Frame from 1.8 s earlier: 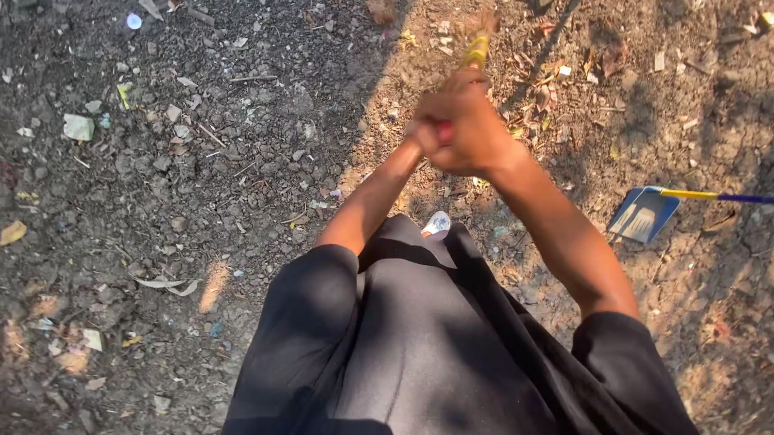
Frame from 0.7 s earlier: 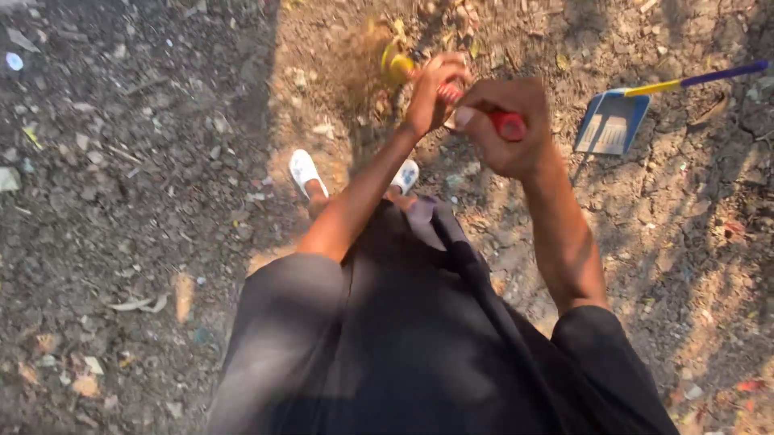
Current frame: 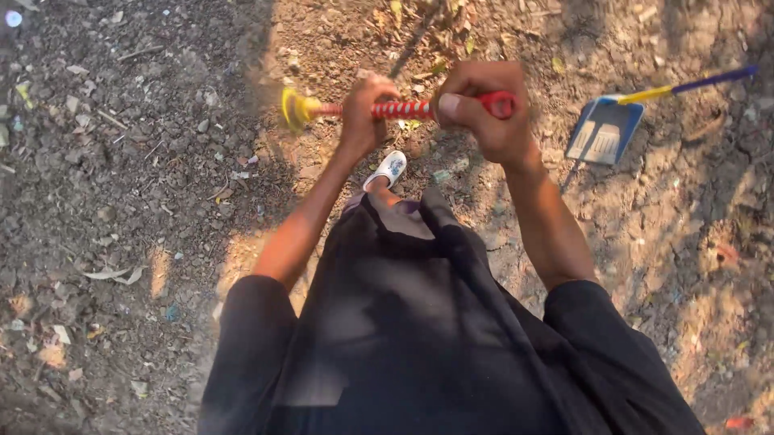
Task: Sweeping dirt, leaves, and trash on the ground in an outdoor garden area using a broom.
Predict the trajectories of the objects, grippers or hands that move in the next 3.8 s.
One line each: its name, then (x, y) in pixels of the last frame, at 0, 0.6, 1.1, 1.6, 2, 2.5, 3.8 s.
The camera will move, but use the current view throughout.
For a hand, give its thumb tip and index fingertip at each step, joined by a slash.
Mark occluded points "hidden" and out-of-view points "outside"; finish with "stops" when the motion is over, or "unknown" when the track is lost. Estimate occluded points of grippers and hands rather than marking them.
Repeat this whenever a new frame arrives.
broom with red polka-dot handle and yellow collar: (369, 110) (360, 244) (444, 259) (582, 216) (619, 187) (611, 102) outside
left hand: (384, 101)/(397, 95) (383, 198)/(387, 185) (452, 229)/(458, 217) (555, 183)/(573, 166) (573, 163)/(592, 153) (575, 96)/(581, 88) outside
right hand: (449, 103)/(448, 114) (369, 368)/(379, 358) (438, 338)/(443, 337) (711, 281)/(701, 275) (680, 282)/(686, 276) (772, 83)/(759, 92) (751, 17)/(752, 22)

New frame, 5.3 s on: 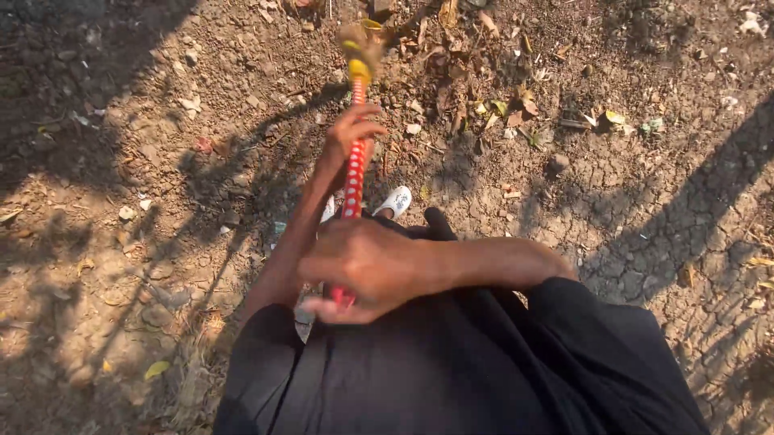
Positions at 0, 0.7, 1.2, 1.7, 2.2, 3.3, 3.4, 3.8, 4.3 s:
broom with red polka-dot handle and yellow collar: (358, 139) (407, 137) (303, 73) (389, 145) (380, 99) (409, 230) (396, 239) (335, 286) (353, 308)
left hand: (370, 139)/(381, 135) (412, 147)/(426, 145) (322, 66)/(326, 68) (388, 144)/(397, 136) (380, 100)/(381, 97) (428, 215)/(440, 207) (414, 222)/(430, 217) (368, 258)/(374, 251) (382, 268)/(393, 263)
right hand: (318, 303)/(327, 283) (373, 250)/(392, 241) (328, 94)/(337, 105) (353, 255)/(386, 250) (357, 143)/(368, 156) (319, 359)/(329, 350) (310, 406)/(316, 385) (401, 390)/(394, 377) outside

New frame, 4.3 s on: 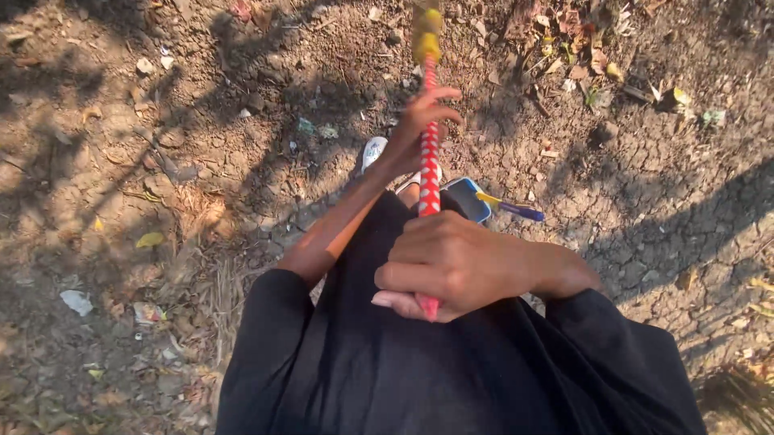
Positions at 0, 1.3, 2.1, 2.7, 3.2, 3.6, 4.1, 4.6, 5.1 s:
broom with red polka-dot handle and yellow collar: (429, 127) (245, 66) (304, 62) (542, 72) (676, 99) outside (768, 79) outside outside
left hand: (443, 130)/(459, 124) (277, 54)/(276, 49) (332, 54)/(331, 44) (534, 90)/(535, 81) (621, 105)/(629, 99) (747, 84)/(749, 85) (696, 99)/(690, 93) outside outside
right hand: (381, 302)/(393, 288) (263, 114)/(294, 125) (310, 154)/(344, 161) (512, 173)/(538, 168) (642, 130)/(637, 135) outside outside outside outside

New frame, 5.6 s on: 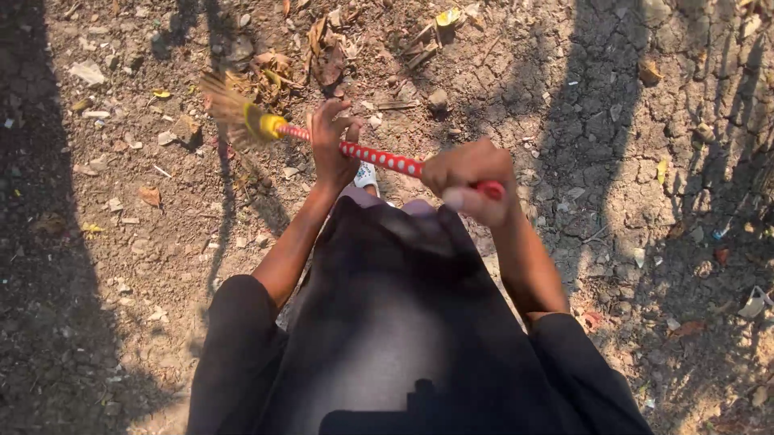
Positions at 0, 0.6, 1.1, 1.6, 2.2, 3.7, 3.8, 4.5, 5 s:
broom with red polka-dot handle and yellow collar: (341, 147) (364, 108) (283, 122) (245, 120) (269, 117) (189, 192) (185, 193) (256, 61) (270, 8)
left hand: (359, 126)/(357, 123) (400, 106)/(389, 98) (278, 108)/(281, 109) (289, 109)/(287, 91) (321, 104)/(326, 98) (217, 158)/(211, 147) (223, 152)/(218, 139) (298, 52)/(302, 48) (301, 27)/(306, 13)
right hand: (448, 199)/(465, 204) (338, 328)/(341, 297) (329, 133)/(345, 136) (311, 239)/(347, 211) (224, 313)/(224, 288) (166, 276)/(188, 258) (162, 328)/(182, 291) (213, 152)/(242, 145) (281, 107)/(328, 102)

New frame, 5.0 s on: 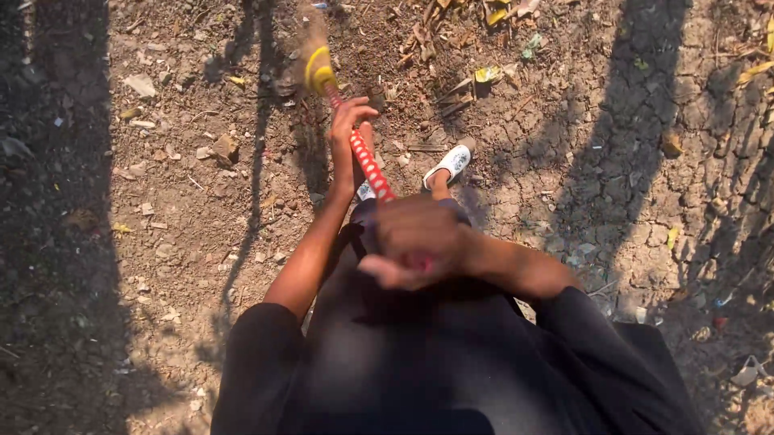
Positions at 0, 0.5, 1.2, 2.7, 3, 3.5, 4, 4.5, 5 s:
broom with red polka-dot handle and yellow collar: (352, 135) (583, 68) (664, 84) outside outside outside outside outside outside
left hand: (365, 123)/(372, 113) (567, 76)/(582, 63) (619, 94)/(632, 89) outside outside outside outside outside (750, 85)/(765, 71)
right hand: (367, 265)/(406, 262) (591, 148)/(638, 155) (735, 142)/(773, 154) outside outside outside outside outside outside

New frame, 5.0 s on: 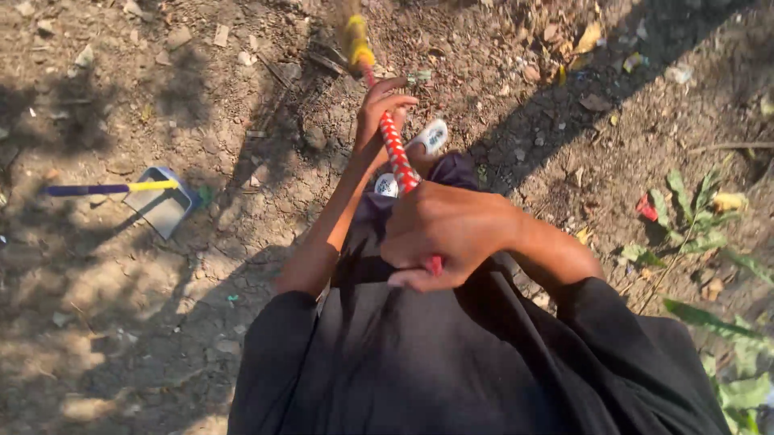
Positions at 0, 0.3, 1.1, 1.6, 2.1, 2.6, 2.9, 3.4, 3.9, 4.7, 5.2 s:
broom with red polka-dot handle and yellow collar: (386, 121) (347, 168) (580, 154) (669, 104) (644, 13) outside outside outside outside outside outside
left hand: (401, 111)/(413, 103) (362, 143)/(366, 137) (547, 157)/(556, 149) (611, 110)/(627, 107) (599, 39)/(605, 34) (773, 9)/outside outside outside outside outside outside
right hand: (398, 285)/(426, 260) (404, 234)/(427, 232) (745, 210)/(730, 215) (687, 251)/(711, 222) outside/(762, 49) outside outside outside outside outside outside

